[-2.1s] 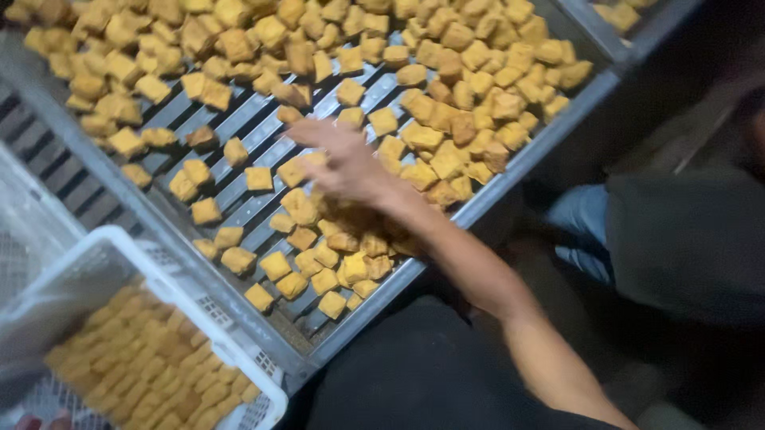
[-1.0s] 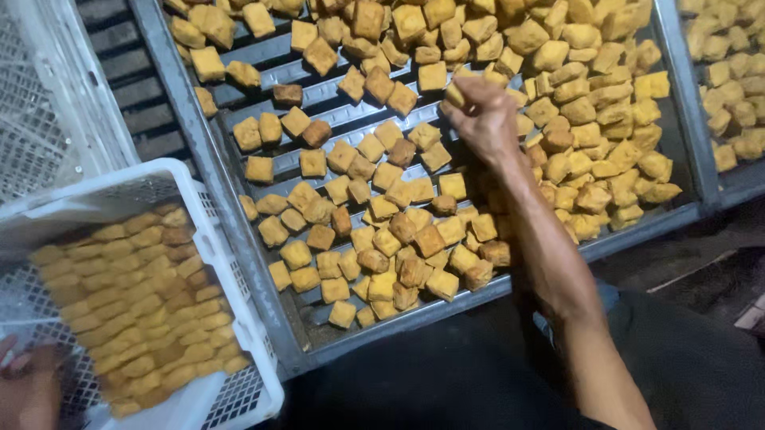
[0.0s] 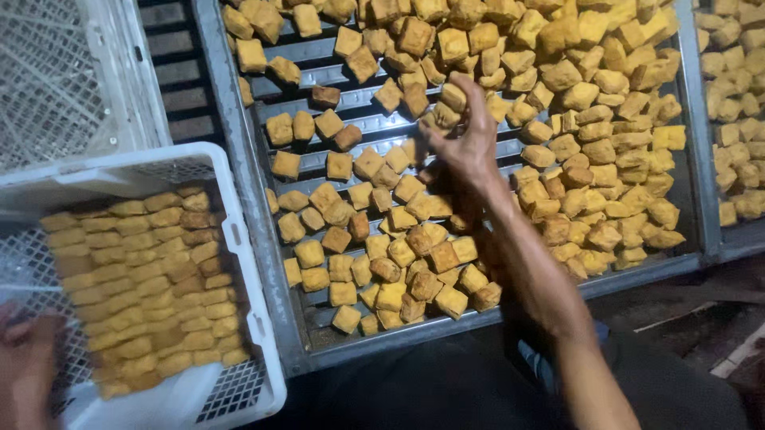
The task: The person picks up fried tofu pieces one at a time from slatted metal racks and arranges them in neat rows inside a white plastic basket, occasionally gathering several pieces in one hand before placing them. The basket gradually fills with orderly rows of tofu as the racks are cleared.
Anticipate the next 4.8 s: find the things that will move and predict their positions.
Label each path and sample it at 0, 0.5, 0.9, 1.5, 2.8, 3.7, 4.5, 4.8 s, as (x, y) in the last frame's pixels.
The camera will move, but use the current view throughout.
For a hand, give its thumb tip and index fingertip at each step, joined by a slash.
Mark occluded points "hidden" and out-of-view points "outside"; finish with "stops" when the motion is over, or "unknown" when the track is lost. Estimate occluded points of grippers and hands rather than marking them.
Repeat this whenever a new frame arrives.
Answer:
first handful of fried tofu cubes: (447, 107) (451, 84) (428, 71) (391, 47) (78, 295) (55, 331) stops
second handful of fried tofu cubes: hidden hidden hidden hidden hidden (415, 186) (369, 148) (335, 137)
left hand: (57, 311)/(18, 304) (59, 311)/(15, 302) (59, 316)/(13, 311) (61, 299)/(15, 291) (114, 324)/(102, 313) (81, 321)/(58, 278) (88, 303)/(40, 273) (81, 304)/(49, 274)
right hand: (423, 126)/(445, 82) (423, 103)/(463, 52) (399, 78)/(449, 24) (364, 84)/outside (45, 267)/(72, 258) (412, 182)/(413, 173) (367, 161)/(350, 139) (336, 170)/(305, 152)

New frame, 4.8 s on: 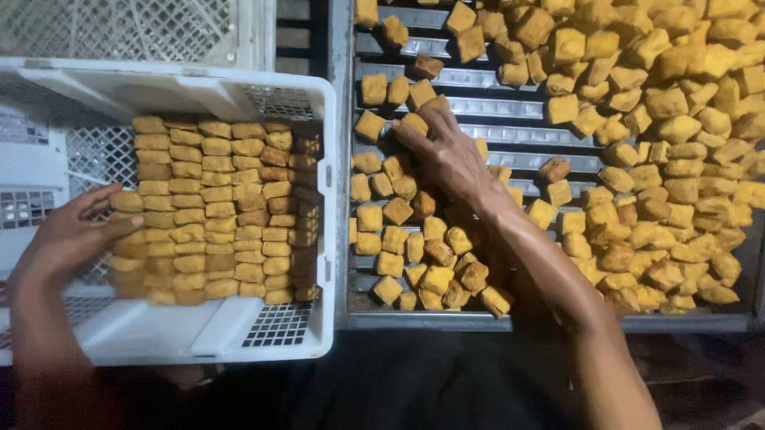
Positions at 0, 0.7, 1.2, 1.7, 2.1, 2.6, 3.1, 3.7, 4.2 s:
second handful of fried tofu cubes: (421, 122) (416, 129) (388, 101) (416, 70) (107, 106) (140, 138) (128, 148) (119, 168) (119, 168)
left hand: (145, 225)/(119, 190) (150, 219)/(113, 184) (150, 213)/(111, 177) (150, 204)/(126, 169) (134, 173)/(134, 158) (158, 151)/(150, 135) (131, 134)/(126, 116) (88, 197)/(62, 177) (98, 229)/(110, 217)
right hand: (412, 155)/(390, 130) (402, 157)/(423, 96) (383, 130)/(389, 64) (390, 108)/(441, 18) (91, 166)/(72, 51) (96, 114)/(111, 100) (159, 155)/(137, 128) (488, 164)/(501, 149) (466, 185)/(458, 167)

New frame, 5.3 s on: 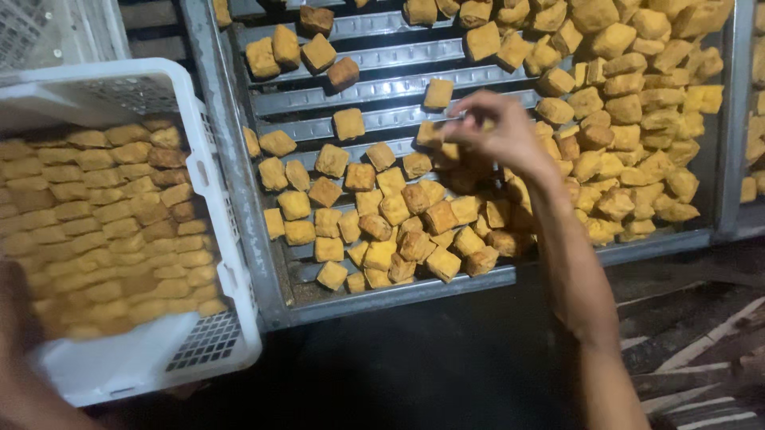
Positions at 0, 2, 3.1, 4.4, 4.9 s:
fried tofu cube: (460, 129) (440, 146) (472, 99) (402, 89) (508, 166)
left hand: (12, 279)/(27, 273) (23, 281)/(25, 274) (19, 272)/(11, 263) (1, 264)/outside (10, 270)/outside
right hand: (449, 141)/(452, 118) (433, 151)/(420, 130) (494, 68)/(453, 69) (404, 95)/(398, 71) (525, 193)/(512, 171)

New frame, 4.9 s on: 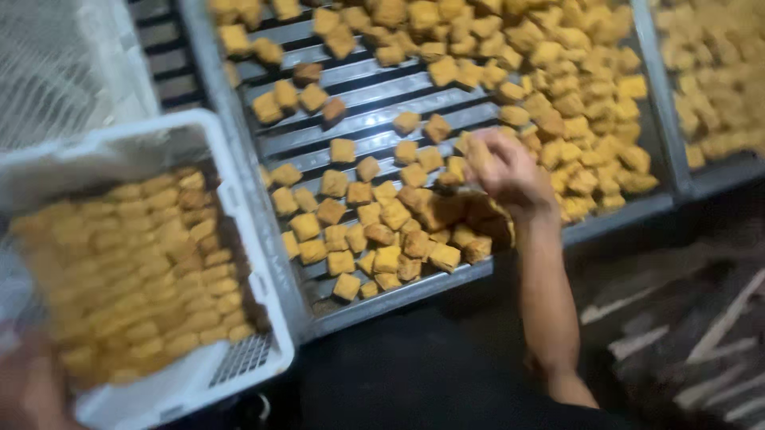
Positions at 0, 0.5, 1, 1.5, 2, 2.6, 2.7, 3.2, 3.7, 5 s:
third handful of fried tofu cubes: hidden hidden hidden hidden hidden hidden hidden (408, 188) (377, 196) (325, 187)
right hand: (496, 173)/(483, 161) (434, 300)/(431, 298) (575, 250)/(589, 248) (405, 202)/(425, 187) (448, 221)/(442, 173) (424, 258)/(433, 228) (440, 255)/(453, 216) (430, 208)/(408, 197) (403, 213)/(371, 203) (337, 205)/(324, 173)

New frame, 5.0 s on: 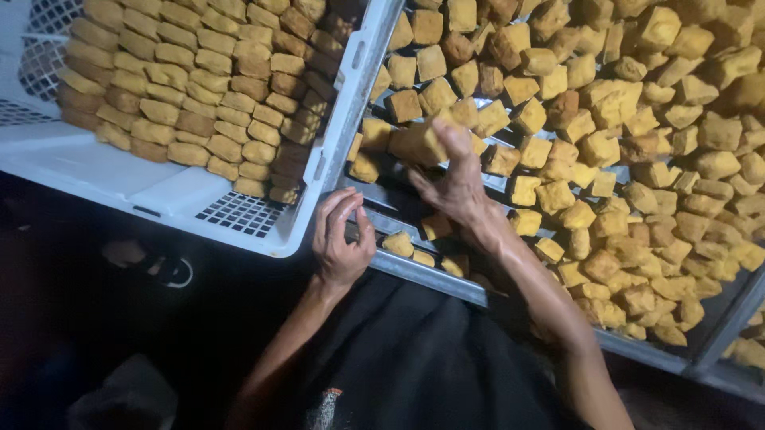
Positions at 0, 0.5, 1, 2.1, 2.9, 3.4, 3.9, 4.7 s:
third handful of fried tofu cubes: (421, 142) (422, 105) outside (71, 52) (13, 65) stops
fourth handful of fried tofu cubes: hidden hidden hidden hidden (463, 173) (496, 174) (433, 238) (502, 124)
left hand: (358, 208)/(356, 195) (360, 206)/(357, 194) (176, 170)/(61, 51) (116, 84)/(76, 95) (49, 78)/(68, 45) (52, 44)/(52, 24) (59, 46)/(74, 58) (51, 39)/(51, 18)
right hand: (411, 163)/(432, 128) (388, 150)/(477, 57) (145, 88)/outside (78, 9)/(112, 13) (426, 169)/(455, 159) (477, 181)/(502, 164) (426, 248)/(435, 219) (470, 132)/(515, 97)

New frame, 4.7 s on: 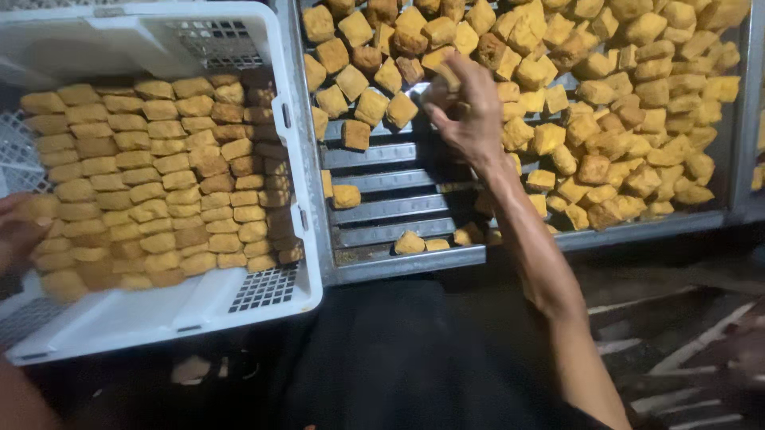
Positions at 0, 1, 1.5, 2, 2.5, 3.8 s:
fourth handful of fried tofu cubes: (443, 81) (402, 71) (327, 56) outside (38, 97) (8, 141)
browned fried tofu cube: (355, 135) (355, 135) (355, 135) hidden hidden (385, 152)
left hand: (60, 213)/(51, 197) (73, 218)/(35, 188) (64, 200)/(36, 165) (38, 148)/outside (72, 143)/(62, 131) outside
right hand: (421, 102)/(440, 53) (374, 108)/(431, 22) (293, 114)/outside outside outside (382, 159)/(381, 133)

